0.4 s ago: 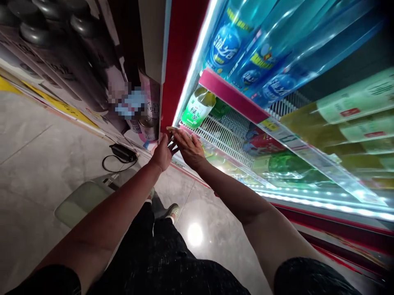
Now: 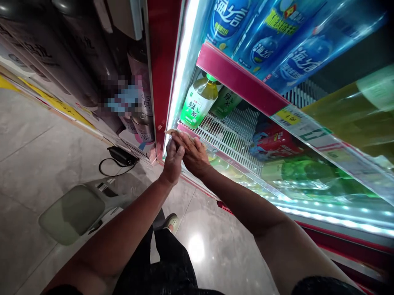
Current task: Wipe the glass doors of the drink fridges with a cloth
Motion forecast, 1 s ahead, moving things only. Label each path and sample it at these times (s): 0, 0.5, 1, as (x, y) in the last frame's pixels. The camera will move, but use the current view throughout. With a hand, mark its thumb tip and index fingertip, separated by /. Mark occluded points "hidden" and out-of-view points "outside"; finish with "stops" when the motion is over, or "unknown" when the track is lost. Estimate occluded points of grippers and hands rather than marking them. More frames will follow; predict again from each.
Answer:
crumpled beige cloth: (187, 142) (205, 155) (215, 166)
left hand: (183, 145)/(177, 131) (197, 160)/(190, 136) (204, 159)/(199, 142)
right hand: (180, 151)/(170, 135) (199, 162)/(191, 150) (213, 173)/(205, 164)

